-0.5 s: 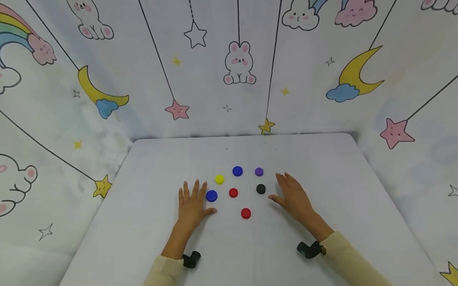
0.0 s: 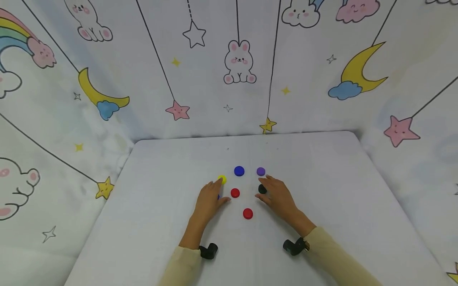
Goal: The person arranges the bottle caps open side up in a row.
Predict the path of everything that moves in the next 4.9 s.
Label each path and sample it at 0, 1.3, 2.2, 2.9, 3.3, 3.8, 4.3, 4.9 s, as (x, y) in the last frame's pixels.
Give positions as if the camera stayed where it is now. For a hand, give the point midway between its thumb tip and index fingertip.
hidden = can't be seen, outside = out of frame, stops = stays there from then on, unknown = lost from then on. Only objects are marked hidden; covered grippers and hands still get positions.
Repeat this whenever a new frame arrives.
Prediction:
red bottle cap: (235, 193) (239, 190) (232, 177) (232, 167) (236, 168) (230, 175) (221, 186) (203, 193)
left hand: (226, 191) (240, 193) (234, 180) (235, 169) (236, 164) (229, 179) (221, 191) (203, 198)
right hand: (259, 189) (242, 191) (234, 180) (235, 170) (237, 171) (230, 179) (221, 191) (204, 197)

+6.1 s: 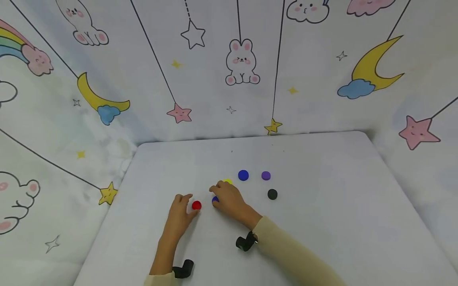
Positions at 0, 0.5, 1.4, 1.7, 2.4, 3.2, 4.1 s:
blue bottle cap: (215, 200) (218, 202) (241, 148) (264, 90) (265, 86) (268, 95) (251, 120)
left hand: (197, 205) (218, 204) (238, 145) (260, 92) (259, 82) (263, 93) (248, 121)
right hand: (212, 197) (219, 202) (241, 143) (266, 87) (269, 86) (268, 94) (253, 120)

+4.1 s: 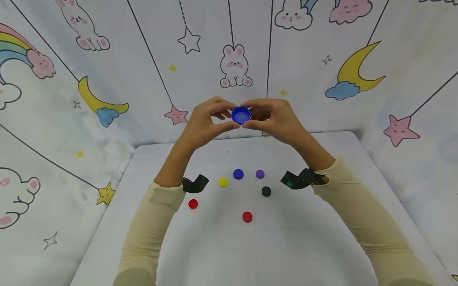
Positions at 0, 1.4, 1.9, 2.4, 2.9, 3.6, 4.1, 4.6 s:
blue bottle cap: (241, 115) (210, 178) (206, 196) (202, 202) stops
left hand: (240, 118) (210, 180) (205, 199) (202, 204) (200, 205) (239, 211) (244, 214) (248, 210)
right hand: (244, 117) (211, 180) (208, 197) (204, 204) (204, 203) (253, 209) (251, 214) (250, 210)

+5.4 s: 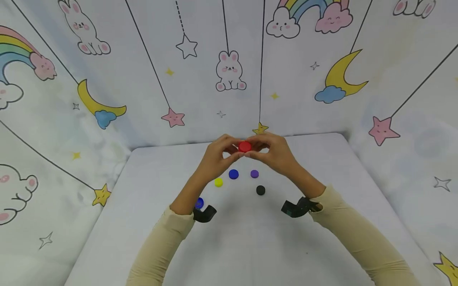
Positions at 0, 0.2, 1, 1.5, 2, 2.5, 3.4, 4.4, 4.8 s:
red bottle cap: (245, 146) (246, 129) (249, 122) (248, 123) (248, 131) (237, 154) (214, 193) (209, 200) (205, 201)
left hand: (245, 150) (246, 134) (248, 124) (245, 124) (247, 131) (236, 156) (215, 197) (208, 203) (205, 204)
right hand: (246, 149) (248, 132) (251, 123) (251, 126) (250, 133) (238, 158) (217, 196) (211, 203) (207, 203)

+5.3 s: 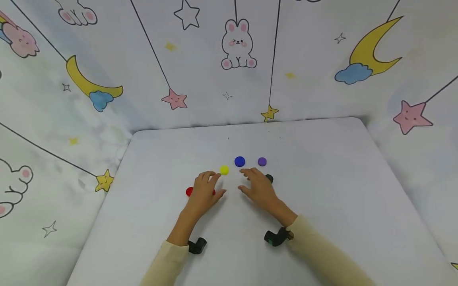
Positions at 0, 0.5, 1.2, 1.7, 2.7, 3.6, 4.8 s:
black bottle cap: (269, 179) (269, 180) (262, 146) (251, 118) (247, 115) (248, 134) (229, 176)
left hand: (224, 184) (265, 179) (264, 151) (252, 124) (247, 116) (248, 138) (229, 179)
right hand: (240, 181) (271, 181) (266, 150) (254, 122) (251, 119) (251, 138) (231, 179)

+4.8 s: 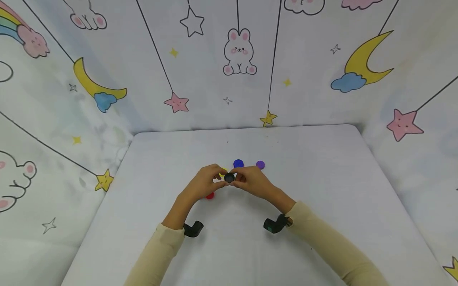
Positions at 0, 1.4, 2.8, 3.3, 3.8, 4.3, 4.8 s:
black bottle cap: (229, 177) (219, 196) (220, 194) (220, 194) hidden hidden hidden
left hand: (229, 180) (218, 198) (226, 185) (230, 186) (234, 184) (251, 167) (257, 165)
right hand: (231, 180) (220, 198) unknown

